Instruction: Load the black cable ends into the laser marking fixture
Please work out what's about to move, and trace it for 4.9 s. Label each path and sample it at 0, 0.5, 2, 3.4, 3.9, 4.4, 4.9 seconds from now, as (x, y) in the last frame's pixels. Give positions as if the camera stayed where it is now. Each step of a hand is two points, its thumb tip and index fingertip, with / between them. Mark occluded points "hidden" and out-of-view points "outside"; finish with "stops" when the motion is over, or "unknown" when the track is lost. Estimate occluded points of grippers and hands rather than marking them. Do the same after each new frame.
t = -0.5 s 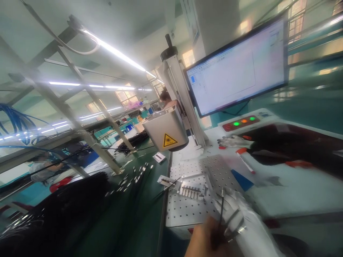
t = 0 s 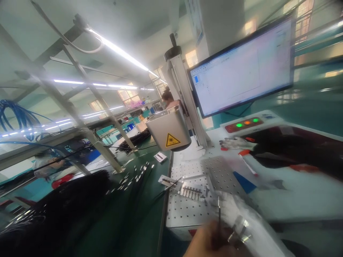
bunch of black cables with metal tips: (222, 237) (226, 237) outside (162, 217) (173, 204) (177, 204) (181, 204)
left hand: (243, 256)/(233, 232) (241, 251)/(233, 231) outside (158, 225)/(156, 237) (176, 210)/(178, 218) unknown

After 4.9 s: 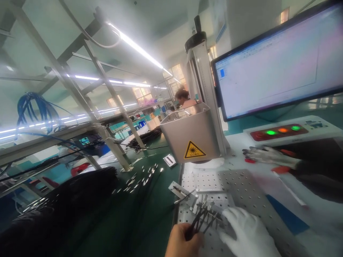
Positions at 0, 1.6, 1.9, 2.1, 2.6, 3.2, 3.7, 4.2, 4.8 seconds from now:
bunch of black cables with metal tips: (195, 227) hidden (215, 243) (196, 224) (195, 214) (208, 220) (210, 222) (208, 221) (199, 220)

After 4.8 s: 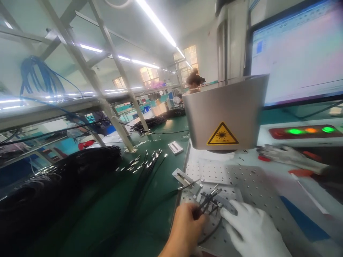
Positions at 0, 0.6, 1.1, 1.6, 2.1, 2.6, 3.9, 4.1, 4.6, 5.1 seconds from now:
bunch of black cables with metal tips: (203, 208) (206, 214) (204, 214) (205, 213) (205, 212) (212, 208) (200, 210) (202, 210) (205, 211) (205, 211)
left hand: (204, 218)/(198, 224) (201, 225)/(196, 226) (203, 225)/(196, 227) (206, 224)/(198, 228) (212, 222)/(208, 230) (214, 220)/(213, 224) (201, 213)/(202, 223) (201, 216)/(202, 224) (206, 214)/(205, 224) (211, 215)/(209, 219)
right hand: (234, 219)/(223, 214) (228, 220)/(220, 207) (230, 221)/(219, 206) (226, 217)/(217, 207) (223, 218)/(218, 209) (224, 210)/(223, 212) (228, 215)/(218, 206) (228, 216)/(217, 205) (224, 218)/(214, 206) (226, 216)/(216, 208)

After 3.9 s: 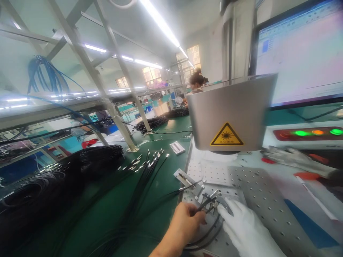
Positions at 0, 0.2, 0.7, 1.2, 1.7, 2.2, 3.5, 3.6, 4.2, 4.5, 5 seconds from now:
bunch of black cables with metal tips: (202, 211) (203, 211) (207, 212) (207, 212) (207, 214) (201, 223) (207, 224) (209, 224) (208, 222) (204, 218) (207, 220)
left hand: (202, 214)/(203, 224) (202, 217)/(203, 225) (207, 215)/(206, 226) (212, 216)/(210, 221) (210, 217)/(209, 223) (198, 211)/(197, 215) (203, 215)/(203, 222) (205, 215)/(205, 220) (199, 206)/(198, 216) (193, 201)/(193, 209) (199, 202)/(196, 210)
right hand: (230, 217)/(220, 207) (230, 218)/(219, 207) (226, 220)/(216, 207) (227, 218)/(217, 209) (230, 219)/(217, 207) (228, 218)/(215, 206) (230, 224)/(213, 202) (230, 224)/(213, 202) (228, 222)/(212, 203) stops

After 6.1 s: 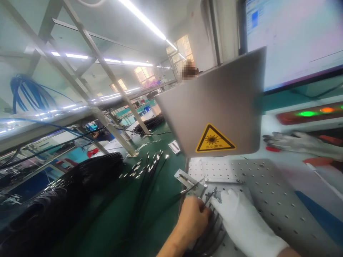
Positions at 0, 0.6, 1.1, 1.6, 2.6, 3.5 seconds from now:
bunch of black cables with metal tips: (213, 225) (208, 222) (211, 224) (213, 224) (227, 219) (206, 230)
left hand: (205, 211)/(199, 218) (192, 206)/(199, 205) (193, 215)/(203, 214) (196, 216)/(206, 205) (226, 234)/(234, 214) (169, 192)/(170, 179)
right hand: (224, 207)/(216, 206) (230, 214)/(211, 200) (232, 213)/(212, 200) (221, 197)/(214, 198) (223, 193)/(206, 190) (227, 192)/(215, 186)

